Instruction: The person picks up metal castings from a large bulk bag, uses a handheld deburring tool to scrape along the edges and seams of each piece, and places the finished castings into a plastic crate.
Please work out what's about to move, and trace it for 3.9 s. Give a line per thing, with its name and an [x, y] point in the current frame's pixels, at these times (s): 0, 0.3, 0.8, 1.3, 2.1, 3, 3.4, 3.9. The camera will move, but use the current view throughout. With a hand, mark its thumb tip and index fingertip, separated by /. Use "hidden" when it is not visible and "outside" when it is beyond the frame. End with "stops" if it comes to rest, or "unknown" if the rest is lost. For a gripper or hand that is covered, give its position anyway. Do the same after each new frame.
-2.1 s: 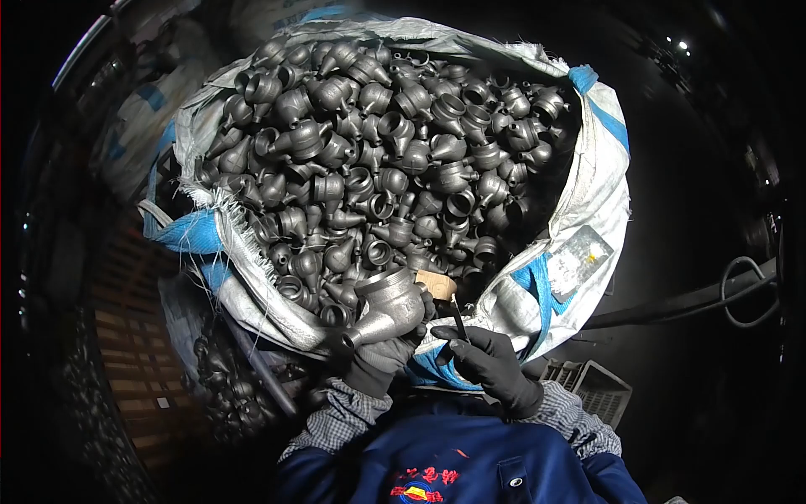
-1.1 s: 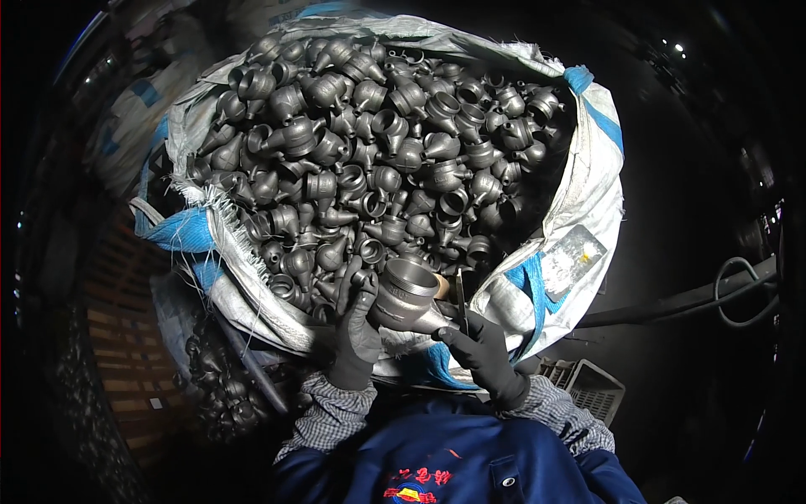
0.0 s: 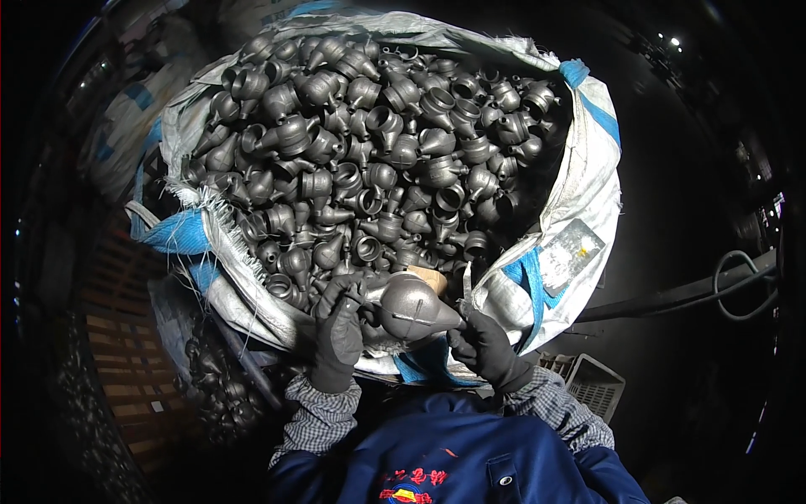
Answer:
grey metal casting with spout: [412, 309] [396, 322] hidden hidden hidden hidden hidden hidden
grey metal casting with spout: hidden hidden hidden hidden hidden [437, 278] [446, 294] [428, 296]
thin metal deburring tool: [467, 287] [444, 293] [438, 315] [433, 314] [468, 323] [478, 291] [502, 306] [488, 305]
left hand: [351, 293]/[362, 279] [342, 312]/[341, 290] [155, 342]/[151, 332] [198, 286]/[193, 273] [391, 251]/[383, 237] [393, 280]/[420, 274] [365, 275]/[381, 265] [381, 274]/[422, 267]
right hand: [467, 305]/[450, 332] [445, 308]/[430, 336] [436, 334]/[424, 343] [431, 335]/[421, 343] [468, 335]/[452, 333] [459, 318]/[459, 301] [487, 320]/[472, 336] [484, 325]/[463, 337]

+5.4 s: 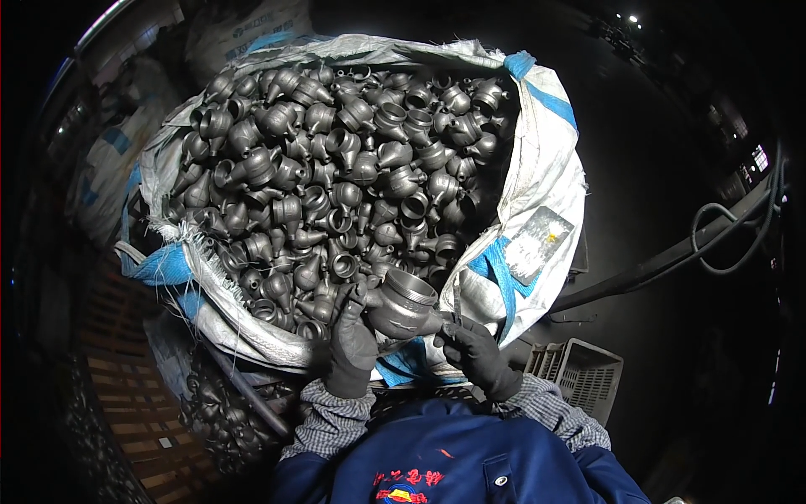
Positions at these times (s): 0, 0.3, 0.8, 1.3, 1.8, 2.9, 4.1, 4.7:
grey metal casting with spout: [403, 305] [405, 309] [403, 313] [396, 314] [395, 315] [191, 394] hidden hidden
grey metal casting with spout: [404, 181] [404, 181] [404, 181] [404, 181] [404, 181] [404, 181] [399, 186] [388, 265]
thin metal deburring tool: [456, 302] [455, 306] [455, 308] [456, 300] [454, 301] [409, 309] [481, 301] [472, 280]
left hand: [353, 298]/[365, 281] [364, 297]/[374, 284] [360, 295]/[372, 287] [347, 293]/[365, 282] [360, 295]/[365, 282] [158, 386]/[164, 356] [403, 184]/[394, 167] [362, 254]/[367, 249]
right hand: [449, 325]/[440, 328] [450, 328]/[439, 333] [453, 328]/[443, 347] [441, 336]/[433, 328] [437, 328]/[431, 320] [415, 327]/[399, 333] [479, 315]/[467, 330] [466, 290]/[450, 295]

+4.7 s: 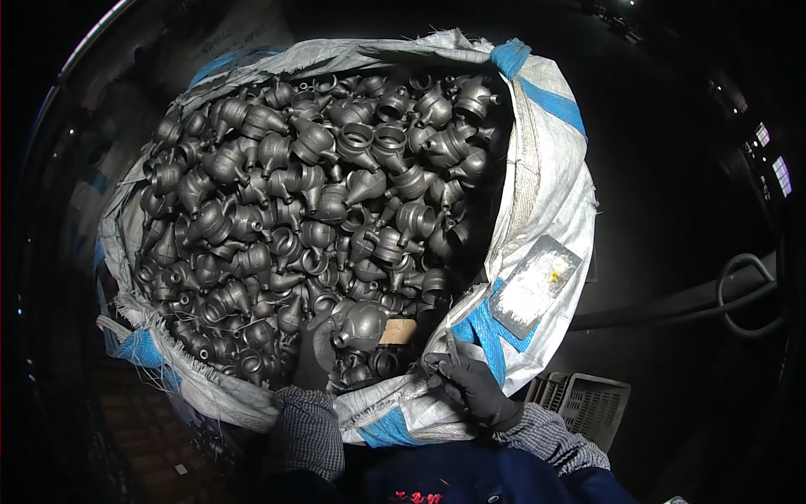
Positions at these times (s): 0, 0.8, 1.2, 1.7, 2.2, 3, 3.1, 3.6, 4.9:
grey metal casting with spout: [360, 326] [325, 390] [311, 403] [342, 420] [347, 409] [320, 404] [318, 404] [325, 399] [319, 407]
thin metal deburring tool: [452, 349] [358, 389] [361, 411] [374, 411] [376, 375] [349, 416] [347, 415] [355, 419] [351, 422]
left hand: [329, 318]/[338, 307] [300, 378]/[334, 359] [288, 383]/[322, 363] [340, 421]/[327, 384] [353, 429]/[356, 404] [339, 429]/[335, 411] [338, 428]/[333, 406] [345, 428]/[341, 407] [342, 433]/[336, 418]
right hand: [444, 364]/[428, 365] [344, 415]/[350, 389] [352, 438]/[348, 404] [374, 427]/[371, 404] [387, 413]/[381, 378] [384, 448]/[369, 422] [385, 447]/[366, 422] [403, 444]/[366, 425] [404, 445]/[365, 424]

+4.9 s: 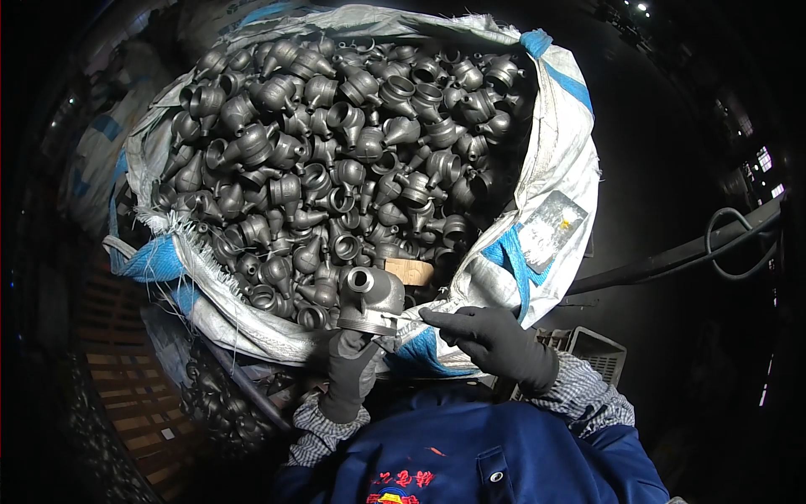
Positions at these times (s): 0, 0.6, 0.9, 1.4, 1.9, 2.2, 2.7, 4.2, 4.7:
grey metal casting with spout: [373, 301] [376, 301] [374, 300] [383, 315] [411, 320] [410, 320] [410, 319] [423, 314] [427, 307]
thin metal deburring tool: [405, 316] [402, 327] [404, 322] [450, 288] [445, 273] [438, 289] [453, 284] [484, 268] [498, 261]
left hand: [385, 342]/[380, 325] [377, 344]/[372, 312] [380, 341]/[376, 317] [368, 323]/[372, 312] [409, 345]/[413, 328] [402, 332]/[407, 326] [397, 325]/[395, 317] [416, 348]/[410, 320] [390, 337]/[386, 316]
right hand: [456, 344]/[424, 313] [453, 343]/[422, 319] [450, 347]/[423, 320] [448, 323]/[439, 300] [433, 318]/[426, 282] [428, 330]/[426, 296] [426, 322]/[436, 307] [447, 304]/[451, 292] [460, 293]/[460, 281]

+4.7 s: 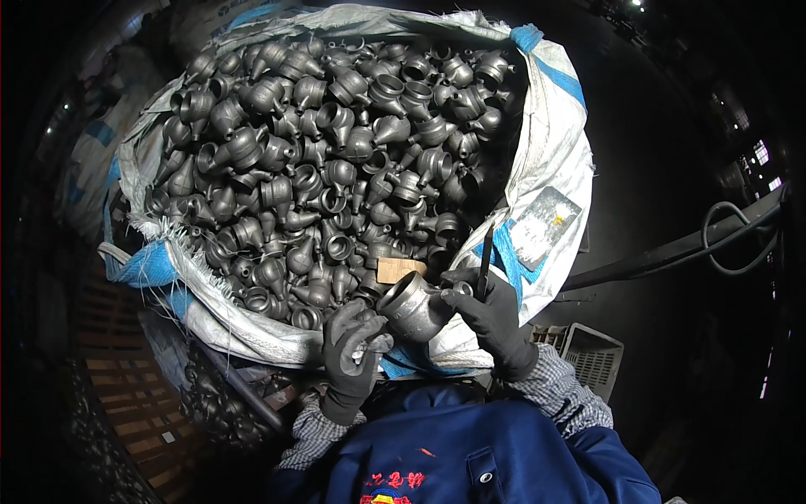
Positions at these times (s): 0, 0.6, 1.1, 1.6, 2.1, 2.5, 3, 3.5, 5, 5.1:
grey metal casting with spout: [416, 307] [396, 304] [386, 308] [369, 315] [357, 332] [289, 361] [197, 421] hidden hidden hidden
thin metal deburring tool: [486, 260] [464, 271] [454, 279] [435, 283] [408, 292] [364, 318] [390, 319] [407, 311] [453, 237] [454, 236]
left hand: [379, 338]/[375, 317] [332, 322]/[345, 300] [325, 320]/[332, 297] [316, 309]/[318, 288] [303, 311]/[309, 300] [239, 355]/[237, 347] [172, 420]/[170, 414] [261, 243]/[263, 234] [392, 283]/[414, 266] [383, 278]/[406, 265]
right hand: [448, 293]/[448, 281] [442, 291]/[435, 291] [435, 300]/[423, 296] [422, 309]/[409, 301] [411, 305]/[396, 343] [384, 331]/[368, 348] [403, 334]/[388, 343] [414, 328]/[398, 329] [446, 265]/[438, 255] [443, 265]/[435, 258]

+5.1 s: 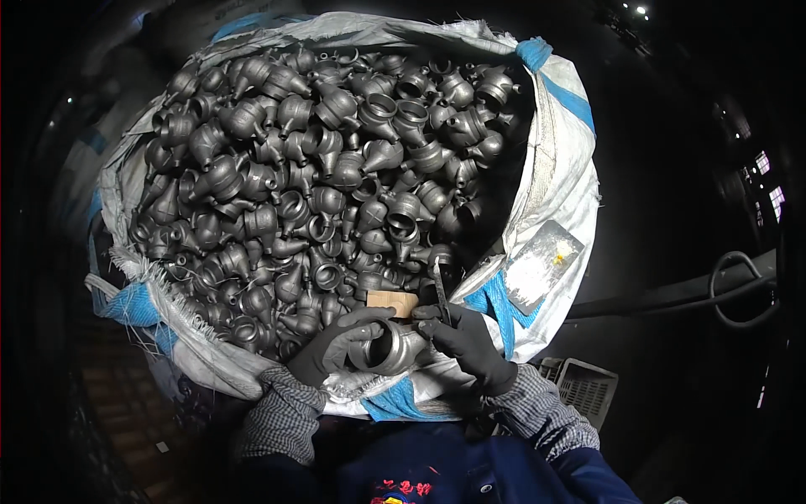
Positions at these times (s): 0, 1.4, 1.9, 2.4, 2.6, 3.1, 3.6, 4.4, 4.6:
grey metal casting with spout: [383, 346] [325, 354] [333, 354] [336, 359] [331, 359] [337, 359] stops
thin metal deburring tool: [441, 290] [353, 384] [361, 384] [366, 381] [369, 382] [369, 382] [367, 390] stops
left hand: [362, 338]/[389, 318] [276, 332]/[322, 319] [285, 334]/[325, 320] [284, 339]/[333, 323] [280, 338]/[328, 323] stops
right hand: [426, 324]/[420, 312] [390, 418]/[372, 386] [399, 413]/[380, 384] [413, 391]/[382, 376] [412, 395]/[387, 376] [405, 408]/[380, 382] [413, 406]/[380, 383] [417, 408]/[382, 386] [419, 406]/[383, 386]

